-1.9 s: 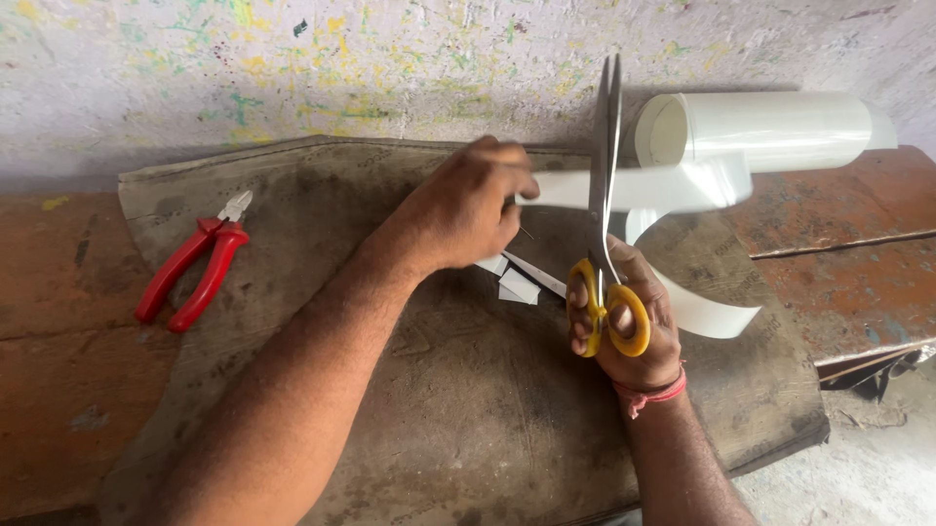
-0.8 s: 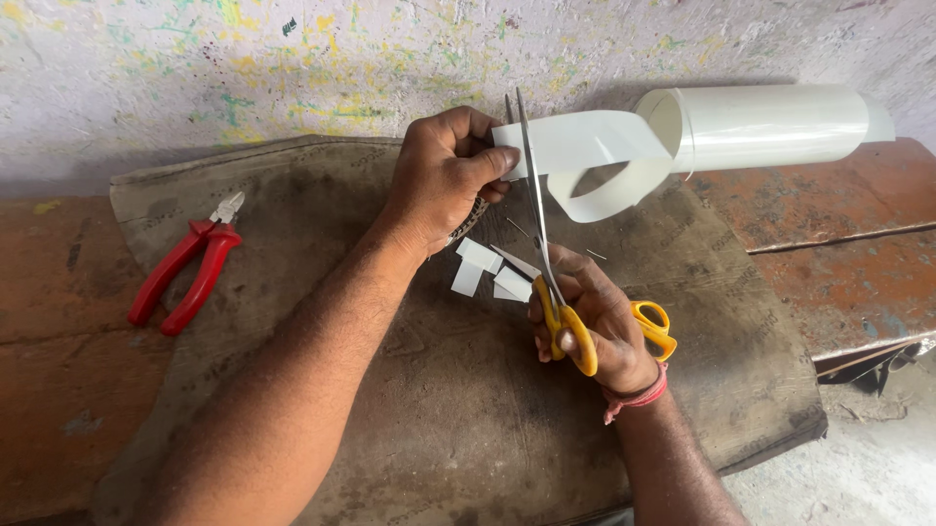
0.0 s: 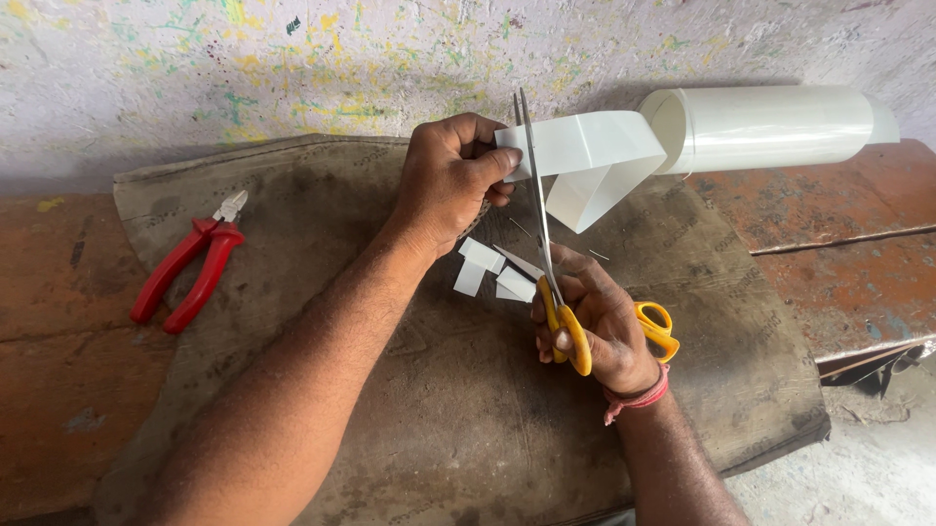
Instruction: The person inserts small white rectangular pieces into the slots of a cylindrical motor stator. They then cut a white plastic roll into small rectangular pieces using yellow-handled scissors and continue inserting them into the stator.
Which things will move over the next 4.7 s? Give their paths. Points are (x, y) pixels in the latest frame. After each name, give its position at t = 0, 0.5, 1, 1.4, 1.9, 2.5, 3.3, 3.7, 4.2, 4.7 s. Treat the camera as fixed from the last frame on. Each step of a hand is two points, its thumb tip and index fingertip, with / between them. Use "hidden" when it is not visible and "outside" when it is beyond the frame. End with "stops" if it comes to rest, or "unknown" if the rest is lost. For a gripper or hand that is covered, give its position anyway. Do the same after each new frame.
large yellow-handled scissors: (547, 267) (548, 267) (550, 269) (552, 269) (551, 267) (545, 273) (604, 245) (551, 277) (549, 269) (540, 269)
long white plastic strip: (626, 146) (628, 145) (626, 145) (628, 146) (627, 144) (619, 145) (635, 223) (577, 121) (592, 143) (579, 136)
small white rectangular piece: hidden hidden hidden hidden hidden (500, 171) (500, 285) stops
left hand: (512, 154)/(514, 149) (512, 155)/(515, 149) (511, 153)/(513, 149) (516, 155)/(518, 151) (515, 154)/(517, 150) (502, 155)/(499, 156) (501, 226)/(519, 226) (468, 132)/(458, 94) (483, 133)/(483, 115) (498, 140)/(495, 125)
right hand: (557, 338)/(546, 250) (558, 339)/(547, 250) (559, 340)/(547, 251) (565, 340)/(551, 248) (561, 338)/(551, 249) (562, 348)/(544, 261) (613, 303)/(607, 229) (612, 343)/(544, 271) (578, 337)/(542, 258) (552, 342)/(542, 252)

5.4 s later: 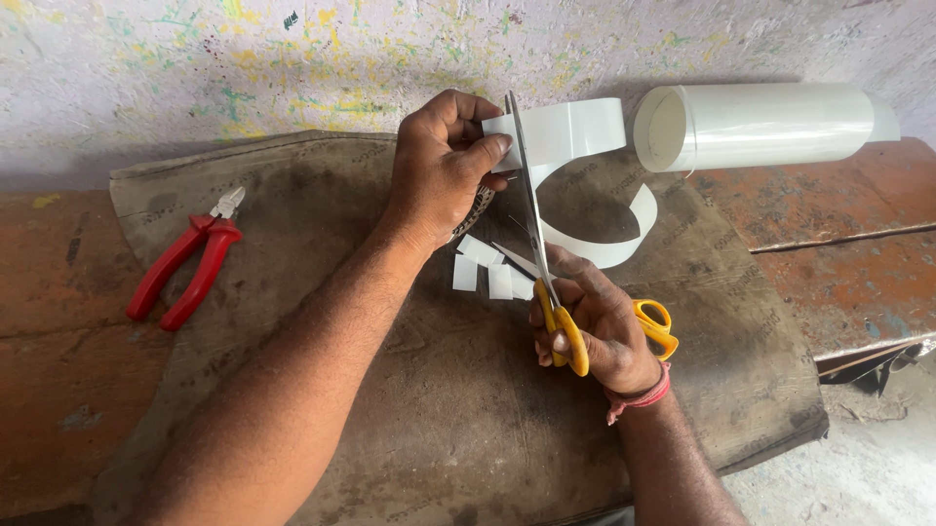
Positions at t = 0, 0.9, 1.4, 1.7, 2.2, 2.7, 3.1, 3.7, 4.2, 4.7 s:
large yellow-handled scissors: (543, 269) (544, 268) (541, 272) (596, 249) (567, 269) (542, 278) (542, 267) stops
long white plastic strip: (582, 131) (570, 119) (600, 139) (557, 226) (579, 158) (548, 114) (576, 130) (577, 129) (573, 127) (562, 123)
small white rectangular piece: hidden hidden (491, 155) (490, 213) (489, 284) stops
left hand: (502, 137)/(498, 118) (503, 132)/(498, 122) (494, 136)/(491, 137) (519, 206)/(520, 206) (505, 158)/(508, 145) (471, 117)/(467, 94) (505, 139)/(501, 121) stops
right hand: (555, 341)/(544, 248) (556, 341)/(549, 251) (562, 346)/(546, 257) (600, 307)/(595, 230) (601, 337)/(564, 248) (598, 331)/(535, 263) (556, 339)/(540, 249) stops

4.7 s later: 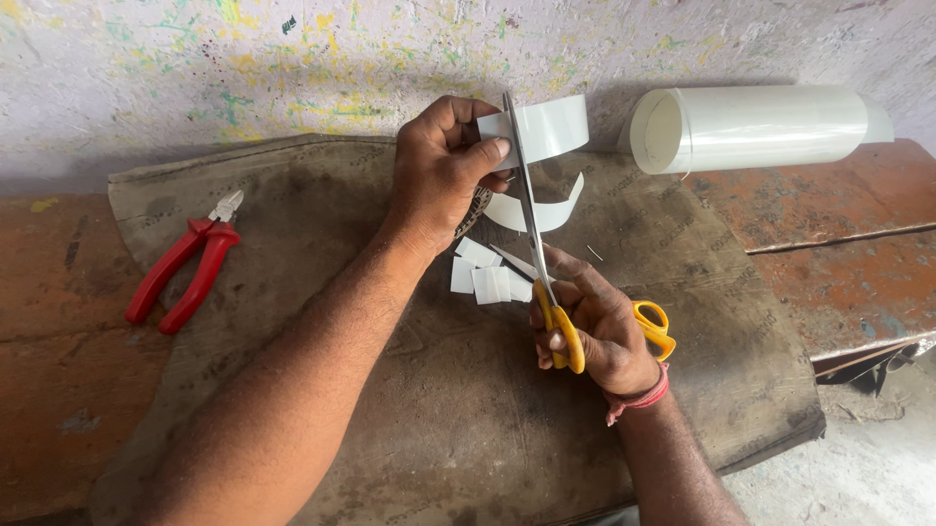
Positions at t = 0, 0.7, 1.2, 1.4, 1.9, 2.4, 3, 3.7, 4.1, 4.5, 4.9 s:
large yellow-handled scissors: (541, 269) (534, 277) (667, 193) (706, 111) (557, 207) (567, 198) (553, 198) (540, 200) stops
long white plastic strip: (559, 127) (569, 142) (580, 193) (576, 201) (504, 97) (514, 80) (551, 55) (554, 62) stops
small white rectangular piece: hidden (482, 159) (473, 216) (471, 236) (464, 279) stops
left hand: (501, 141)/(497, 127) (482, 139)/(479, 140) (520, 213)/(513, 205) (506, 224)/(517, 205) (438, 81)/(422, 39) (467, 73)/(458, 47) (487, 91)/(483, 68) stops
right hand: (550, 340)/(543, 250) (553, 350)/(536, 262) (671, 240)/(661, 176) (710, 147)/(703, 81) (602, 255)/(555, 193) (604, 246)/(558, 182) (577, 256)/(548, 175) (555, 269)/(541, 175) (552, 268)/(542, 173) stops

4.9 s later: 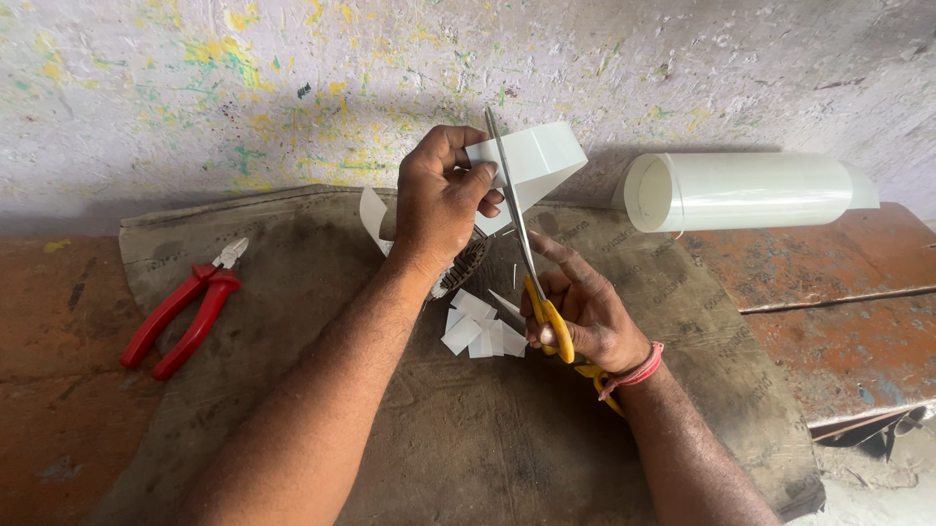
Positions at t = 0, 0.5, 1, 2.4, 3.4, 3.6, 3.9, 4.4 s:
large yellow-handled scissors: (532, 273) (532, 274) (534, 271) (537, 271) (584, 292) stops
yellow-handled scissors with pointed blades: (585, 370) (585, 370) (585, 370) (585, 370) (585, 370) (585, 370) (585, 370) (622, 350)
long white plastic strip: (548, 155) (546, 153) (553, 160) (559, 219) (559, 219) (559, 219) (590, 207) (582, 204)
small white rectangular piece: hidden hidden hidden (488, 161) (531, 245) (528, 244) stops
left hand: (489, 165)/(485, 144) (487, 162)/(483, 142) (498, 169)/(493, 148) (501, 165)/(496, 159) (532, 247)/(521, 244) (532, 243)/(523, 239) (526, 245)/(512, 243) (520, 228)/(535, 224)
right hand: (539, 334)/(535, 236) (544, 334)/(535, 238) (547, 330)/(534, 233) (552, 317)/(546, 235) (587, 294)/(592, 283) (580, 287)/(587, 261) (619, 247)/(620, 223) (559, 335)/(557, 314)

